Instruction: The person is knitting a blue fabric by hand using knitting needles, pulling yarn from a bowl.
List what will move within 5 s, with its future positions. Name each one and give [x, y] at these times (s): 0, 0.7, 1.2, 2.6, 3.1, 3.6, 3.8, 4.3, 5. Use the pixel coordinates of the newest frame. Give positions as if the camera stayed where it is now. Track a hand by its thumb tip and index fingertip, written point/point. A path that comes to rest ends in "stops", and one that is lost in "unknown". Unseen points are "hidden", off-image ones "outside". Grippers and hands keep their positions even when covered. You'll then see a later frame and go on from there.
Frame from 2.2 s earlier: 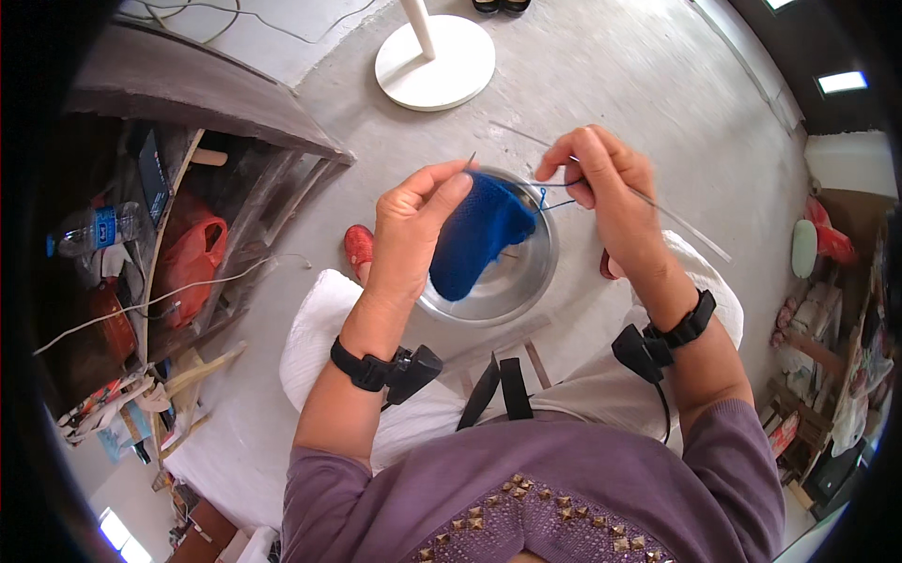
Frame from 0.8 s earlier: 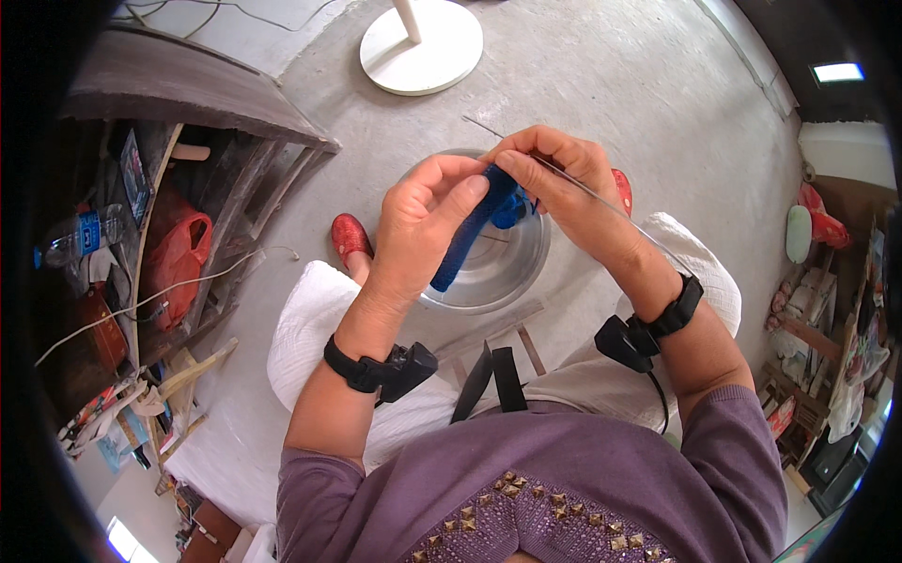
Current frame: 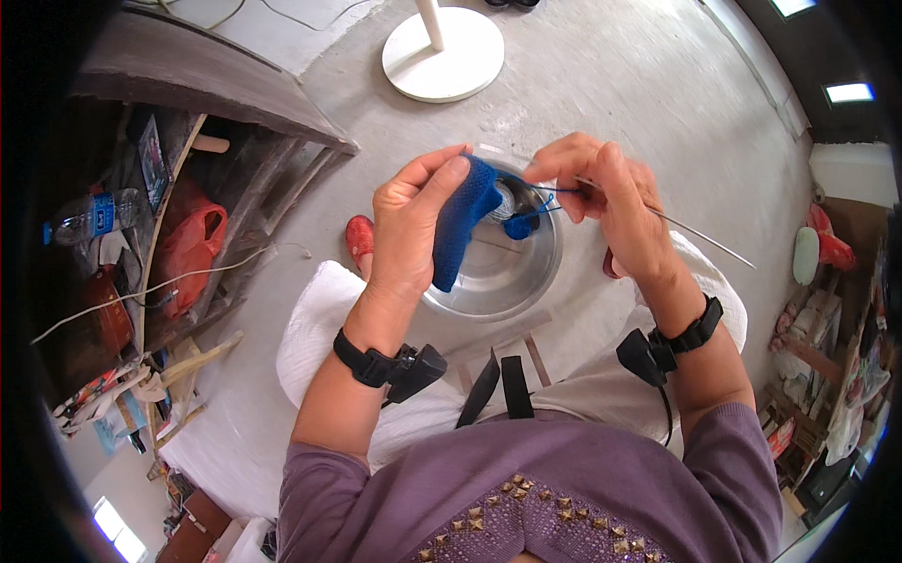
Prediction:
blue knitted fabric on its needle: [462, 215] [471, 225] [463, 225] [465, 228] [464, 227] [461, 234] [460, 237] [462, 246] [462, 249]
long metal knitting needle: [641, 205] [622, 205] [676, 183] [608, 206] [609, 186] [611, 190] [610, 191] [613, 180] [599, 193]
left hand: [462, 162]/[468, 150] [471, 169]/[479, 157] [461, 173]/[467, 163] [471, 182]/[486, 168] [467, 177]/[483, 166] unknown
right hand: [600, 137]/[540, 171] [541, 163]/[522, 195] [623, 101]/[593, 109] [541, 164]/[515, 188] [554, 161]/[533, 190] [555, 164]/[523, 187] [552, 167]/[522, 188] [557, 169]/[532, 195] [538, 182]/[513, 209]

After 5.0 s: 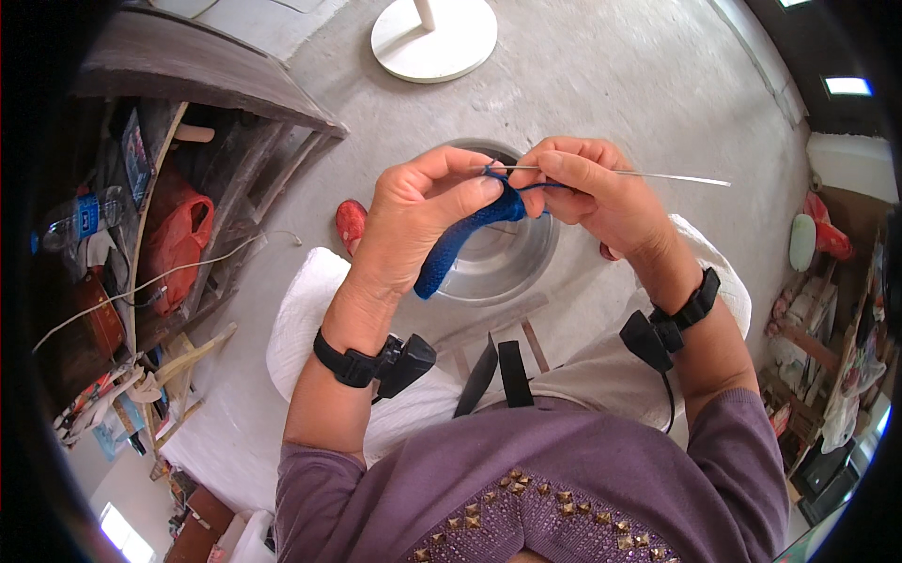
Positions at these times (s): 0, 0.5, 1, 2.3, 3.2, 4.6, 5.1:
blue knitted fabric on its needle: [459, 231] [463, 211] stops
long metal knitting needle: [606, 172] [587, 165] [587, 170] [585, 231] [581, 227] [605, 182] [577, 229]
left hand: [495, 184]/[501, 171] [470, 158]/[487, 146] [463, 156]/[474, 143] [475, 156]/[481, 148] [457, 144]/[460, 128] [461, 153]/[472, 141] [465, 153]/[470, 142]
right hand: [542, 159]/[514, 188] [546, 141]/[507, 163] [541, 151]/[504, 170] [480, 197]/[511, 138] [512, 175]/[509, 169] [536, 158]/[514, 172] [506, 181]/[508, 166]

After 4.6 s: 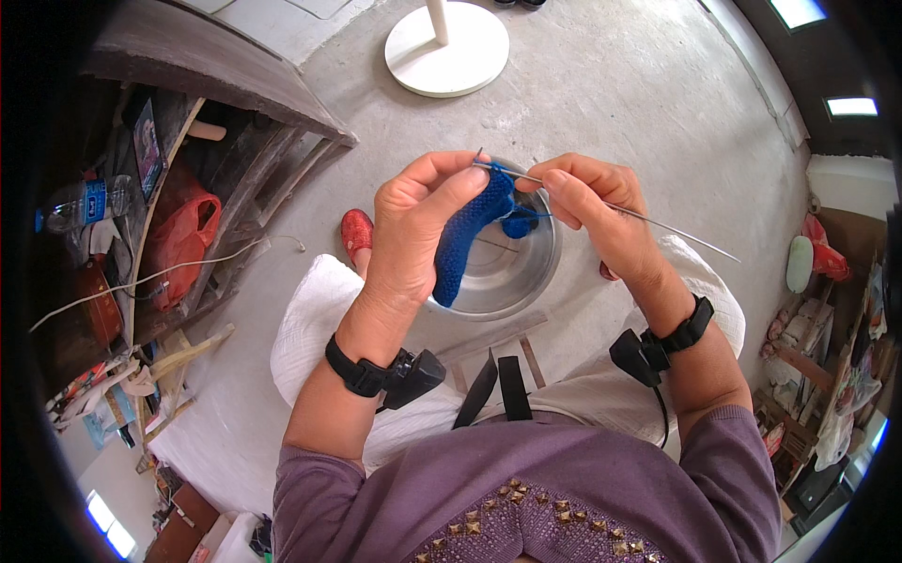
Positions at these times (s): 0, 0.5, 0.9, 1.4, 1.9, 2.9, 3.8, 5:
blue knitted fabric on its needle: [465, 228] [468, 226] [485, 248] [467, 225] [471, 227] [468, 224] [484, 234] [470, 226]
long metal knitting needle: [610, 205] [583, 250] [606, 277] [587, 227] [619, 199] [609, 201] [591, 241] [602, 215]
left hand: [476, 173]/[486, 161] [480, 172]/[484, 162] [512, 194]/[520, 188] [481, 172]/[487, 164] [479, 172]/[490, 163] [476, 172]/[485, 157] [495, 181]/[504, 169] [477, 171]/[485, 158]
right hand: [547, 181]/[524, 193] [517, 202]/[519, 187] [494, 229]/[514, 168] [526, 196]/[530, 184] [563, 177]/[539, 186] [555, 177]/[529, 189] [503, 211]/[532, 159] [549, 190]/[533, 184]

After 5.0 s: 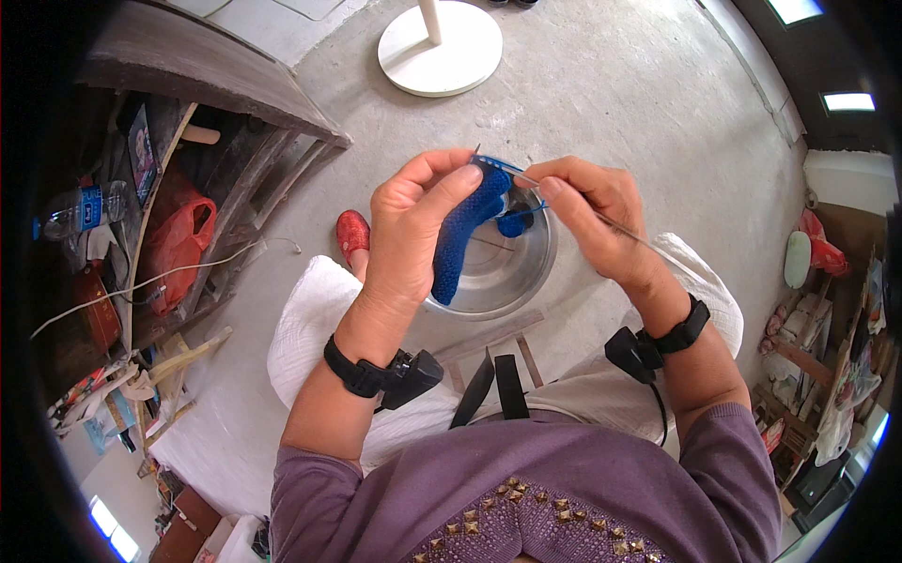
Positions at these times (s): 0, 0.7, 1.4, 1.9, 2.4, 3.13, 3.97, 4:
blue knitted fabric on its needle: [462, 227] [465, 226] [461, 223] [463, 222] [461, 228] [460, 228] [481, 253] [480, 253]
long metal knitting needle: [595, 214] [604, 204] [593, 215] [587, 235] [606, 204] [598, 213] [597, 270] [597, 271]
left hand: [469, 172]/[477, 159] [477, 174]/[488, 160] [468, 170]/[476, 158] [465, 169]/[471, 158] [472, 174]/[480, 164] [473, 173]/[476, 163] [507, 199]/[514, 189] [509, 202]/[517, 192]
right hand: [541, 190]/[525, 184] [550, 178]/[525, 181] [538, 183]/[520, 184] [529, 194]/[520, 186] [547, 173]/[522, 194] [538, 183]/[517, 190] [488, 243]/[509, 170] [488, 249]/[505, 173]

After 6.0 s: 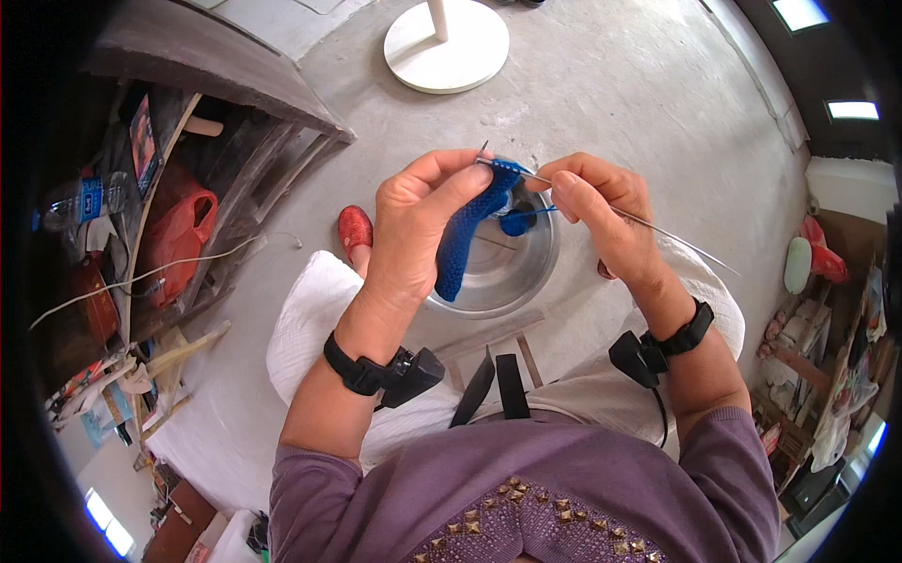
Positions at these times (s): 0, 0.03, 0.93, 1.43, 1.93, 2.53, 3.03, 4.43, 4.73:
blue knitted fabric on its needle: [465, 225] [465, 225] [471, 219] [486, 235] [472, 225] [479, 230] [469, 222] [481, 221] [485, 226]
long metal knitting needle: [612, 208] [612, 208] [583, 253] [609, 255] [583, 271] [607, 240] [611, 228] [606, 229] [616, 215]
left hand: [480, 169]/[490, 159] [480, 169]/[489, 158] [478, 167]/[479, 158] [501, 185]/[505, 172] [487, 178]/[493, 168] [496, 181]/[502, 174] [479, 170]/[487, 157] [497, 178]/[506, 164] [500, 184]/[507, 169]
right hand: [557, 180]/[534, 187] [556, 180]/[533, 188] [528, 199]/[527, 190] [504, 211]/[537, 151] [503, 225]/[531, 168] [517, 201]/[537, 170] [544, 193]/[529, 179] [539, 180]/[537, 169] [531, 169]/[524, 164]

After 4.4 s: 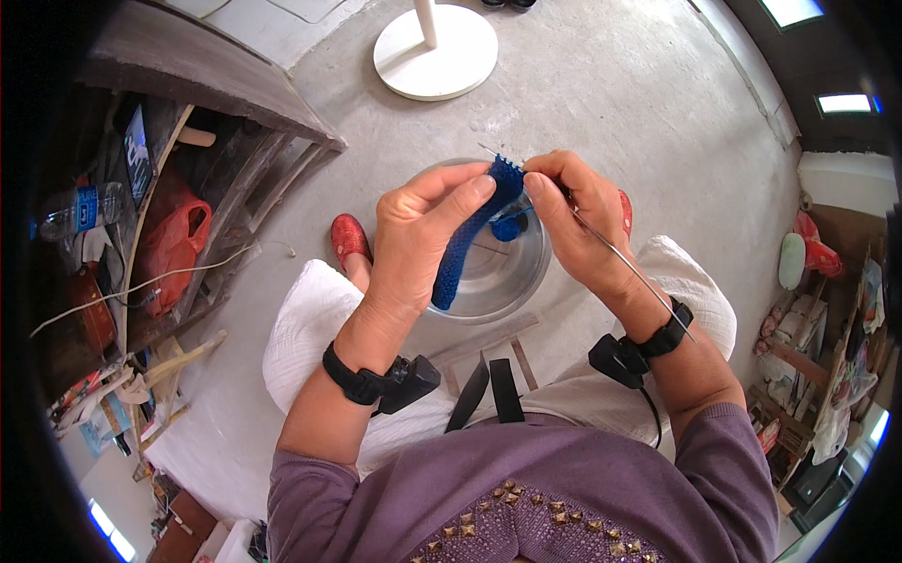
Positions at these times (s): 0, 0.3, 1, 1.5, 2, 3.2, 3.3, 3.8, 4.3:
blue knitted fabric on its needle: [469, 228] [474, 233] [499, 222] [476, 226] [478, 226] [472, 223] [477, 232] [474, 223] [476, 222]
long metal knitting needle: [593, 232] [602, 218] [630, 209] [597, 233] [604, 223] [578, 250] [583, 262] [587, 241] [603, 224]
left hand: [484, 185]/[494, 171] [487, 191]/[495, 175] [502, 202]/[504, 190] [485, 185]/[490, 173] [479, 186]/[490, 170] [474, 183]/[477, 169] [484, 191]/[489, 178] [474, 182]/[479, 174] [465, 179]/[475, 167]
right hand: [526, 186]/[524, 175] [518, 176]/[511, 171] [524, 171]/[520, 174] [527, 185]/[528, 184] [537, 196]/[526, 194] [496, 217]/[520, 177] [490, 223]/[520, 173] [515, 208]/[522, 186] [537, 191]/[517, 189]

